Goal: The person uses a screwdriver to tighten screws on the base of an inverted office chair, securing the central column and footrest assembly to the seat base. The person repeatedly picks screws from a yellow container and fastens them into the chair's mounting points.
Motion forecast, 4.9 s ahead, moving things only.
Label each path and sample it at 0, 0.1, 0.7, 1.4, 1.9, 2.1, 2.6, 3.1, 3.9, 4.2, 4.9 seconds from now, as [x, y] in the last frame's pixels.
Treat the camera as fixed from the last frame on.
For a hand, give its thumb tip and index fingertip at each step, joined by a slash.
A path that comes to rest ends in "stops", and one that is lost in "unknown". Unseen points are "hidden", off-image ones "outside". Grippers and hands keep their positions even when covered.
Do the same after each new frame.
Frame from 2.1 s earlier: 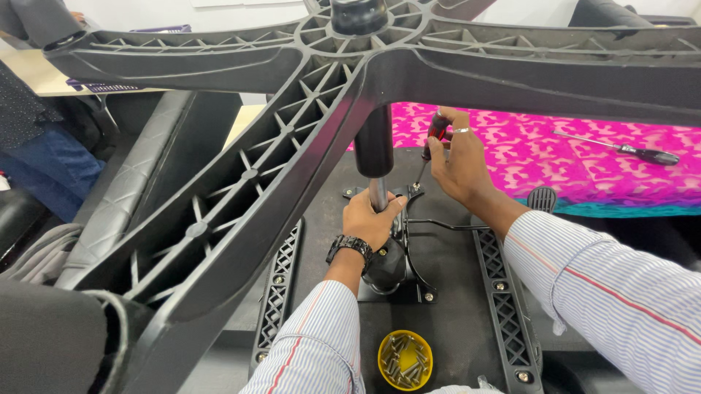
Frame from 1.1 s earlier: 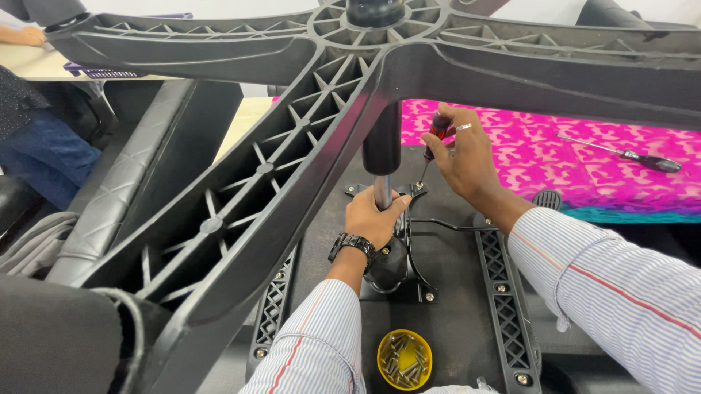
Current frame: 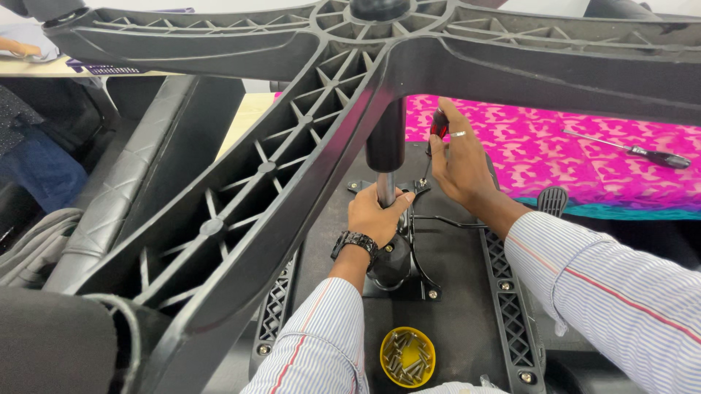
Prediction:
red and black handled screwdriver: [436, 132] [435, 133] [440, 133] [438, 135] [439, 135] [441, 135] [434, 137] [431, 137] [425, 142] [422, 142] [430, 139]
right hand: [431, 137]/[442, 100] [429, 141]/[439, 104] [437, 143]/[451, 102] [434, 156]/[453, 106] [430, 154]/[453, 103] [435, 153]/[458, 103] [430, 158]/[445, 108] [424, 155]/[436, 107] [418, 156]/[426, 112] [419, 155]/[425, 111] [426, 151]/[436, 109]

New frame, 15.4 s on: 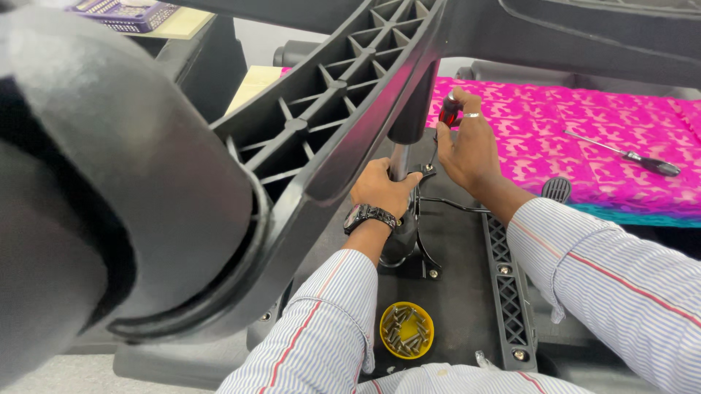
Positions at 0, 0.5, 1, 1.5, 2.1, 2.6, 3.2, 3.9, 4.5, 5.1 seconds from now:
left hand: [421, 178]/[397, 177] [422, 179]/[405, 169] [420, 179]/[406, 175] [422, 180]/[396, 167] [419, 180]/[393, 176] [423, 176]/[400, 181] [421, 174]/[390, 162] [420, 176]/[400, 179] stops

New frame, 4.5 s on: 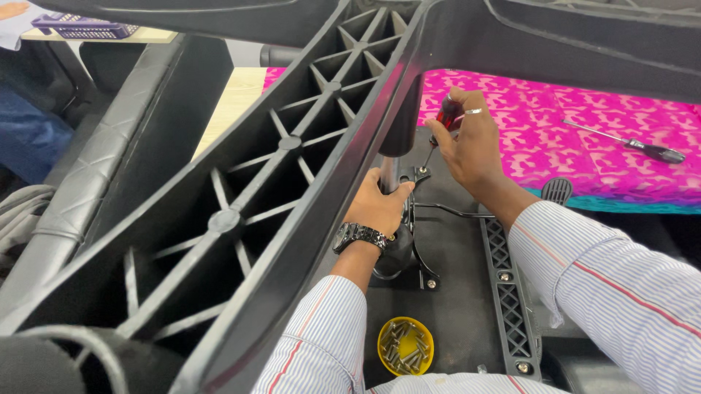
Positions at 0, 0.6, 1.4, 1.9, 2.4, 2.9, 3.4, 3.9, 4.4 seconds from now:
red and black handled screwdriver: [444, 120] [442, 119] [436, 118] [434, 117] [424, 118] stops
left hand: [412, 184]/[390, 187] [414, 185]/[388, 183] [413, 185]/[389, 174] [412, 182]/[387, 169] [412, 184]/[387, 171] [411, 183]/[390, 174] [408, 181]/[396, 175] [409, 182]/[400, 180] [413, 181]/[390, 171]
right hand: [432, 124]/[452, 95] [432, 122]/[448, 91] [426, 122]/[441, 92] [423, 122]/[439, 93] [408, 115]/[426, 102] [410, 116]/[423, 94] [411, 120]/[426, 94] [414, 122]/[426, 98] [412, 125]/[427, 100]

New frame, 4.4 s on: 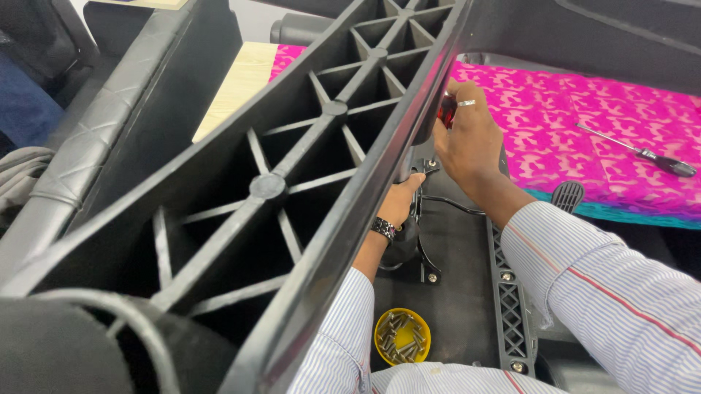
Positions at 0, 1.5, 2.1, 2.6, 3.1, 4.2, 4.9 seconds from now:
red and black handled screwdriver: [445, 114] [454, 118] [462, 118] [461, 118] [456, 114] [461, 119] [463, 116]
left hand: [425, 175]/[401, 164] [424, 177]/[395, 159] [421, 180]/[398, 175] [422, 181]/[395, 167] [422, 181]/[394, 165] [427, 180]/[405, 181] [429, 181]/[408, 181]
right hand: [431, 117]/[449, 91] [444, 121]/[462, 99] [456, 119]/[476, 90] [451, 117]/[473, 94] [444, 113]/[464, 86] [452, 122]/[470, 97] [453, 122]/[472, 91]

